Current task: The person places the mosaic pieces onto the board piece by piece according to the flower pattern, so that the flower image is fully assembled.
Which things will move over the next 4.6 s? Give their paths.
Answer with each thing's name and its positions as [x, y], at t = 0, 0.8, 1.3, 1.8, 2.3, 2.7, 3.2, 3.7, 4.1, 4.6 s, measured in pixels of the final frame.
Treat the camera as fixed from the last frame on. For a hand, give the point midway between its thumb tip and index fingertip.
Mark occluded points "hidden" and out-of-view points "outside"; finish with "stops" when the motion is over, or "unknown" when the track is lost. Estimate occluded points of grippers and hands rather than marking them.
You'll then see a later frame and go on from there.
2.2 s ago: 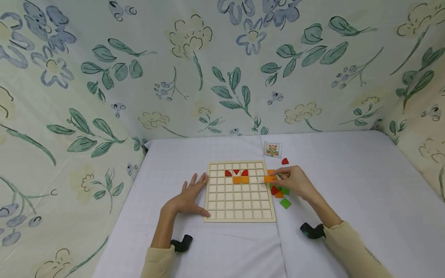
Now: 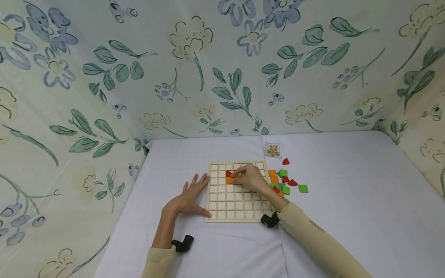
orange square tile: [274, 179] [274, 179] [274, 179] [274, 179] [274, 179] [274, 178] [276, 178] [276, 178] [273, 176] [247, 185]
right hand: [235, 181] [273, 176] [282, 179] [281, 179] [282, 179] [281, 177] [283, 178] [283, 179] [280, 178] [252, 187]

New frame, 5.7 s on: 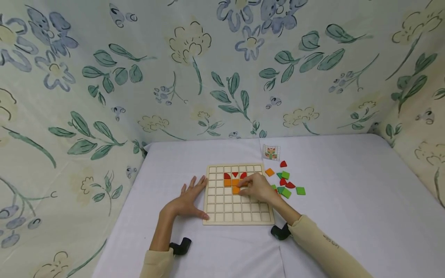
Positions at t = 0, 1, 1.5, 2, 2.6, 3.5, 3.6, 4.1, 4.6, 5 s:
teal quarter-circle tile: [280, 175] [280, 175] [280, 175] [279, 175] [279, 176] [280, 176] [280, 177] [279, 178] [279, 178] [260, 186]
right hand: [241, 192] [283, 177] [288, 177] [285, 176] [283, 177] [284, 176] [285, 176] [284, 179] [283, 179] [262, 188]

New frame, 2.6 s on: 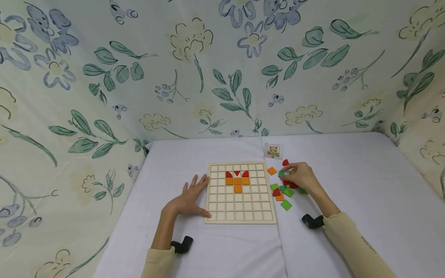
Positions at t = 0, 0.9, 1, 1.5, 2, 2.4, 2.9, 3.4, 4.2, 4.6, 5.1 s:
teal quarter-circle tile: [281, 175] [282, 174] [282, 175] [282, 176] [282, 176] [262, 185] [247, 189] stops
right hand: [285, 175] [286, 175] [288, 175] [286, 177] [285, 177] [264, 186] [250, 191] [250, 190] [271, 182] [284, 185] [291, 191]

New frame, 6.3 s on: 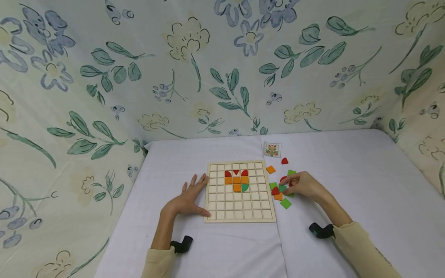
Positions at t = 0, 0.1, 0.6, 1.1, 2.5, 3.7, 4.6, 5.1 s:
teal quarter-circle tile: [282, 188] [282, 188] [282, 187] [283, 186] [270, 181] [229, 188] stops
right hand: [285, 190] [286, 190] [285, 188] [287, 186] [276, 183] [234, 190] [235, 189] [264, 180]

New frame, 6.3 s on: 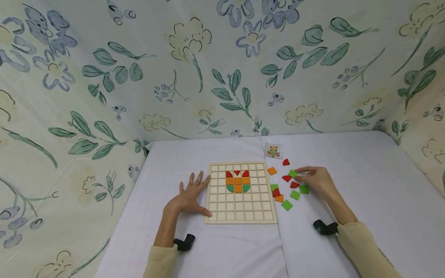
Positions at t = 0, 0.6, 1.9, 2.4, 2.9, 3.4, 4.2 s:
light green square tile: [293, 174] [295, 172] [288, 173] [248, 191] [240, 197] stops
right hand: [301, 176] [303, 174] [293, 175] [252, 193] [244, 198] stops

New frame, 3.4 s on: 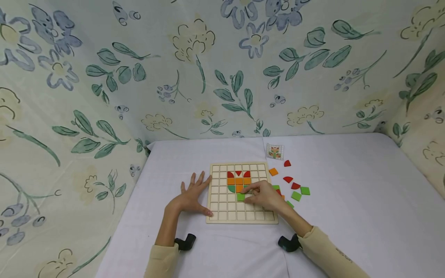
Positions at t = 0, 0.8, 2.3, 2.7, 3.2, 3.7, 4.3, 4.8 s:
light green square tile: [290, 205] [290, 205] [288, 206] [285, 201] [287, 202] [285, 197] [254, 205] [244, 206]
right hand: [246, 199] [245, 199] [292, 208] [291, 203] [294, 204] [291, 200] [260, 206] [250, 209]

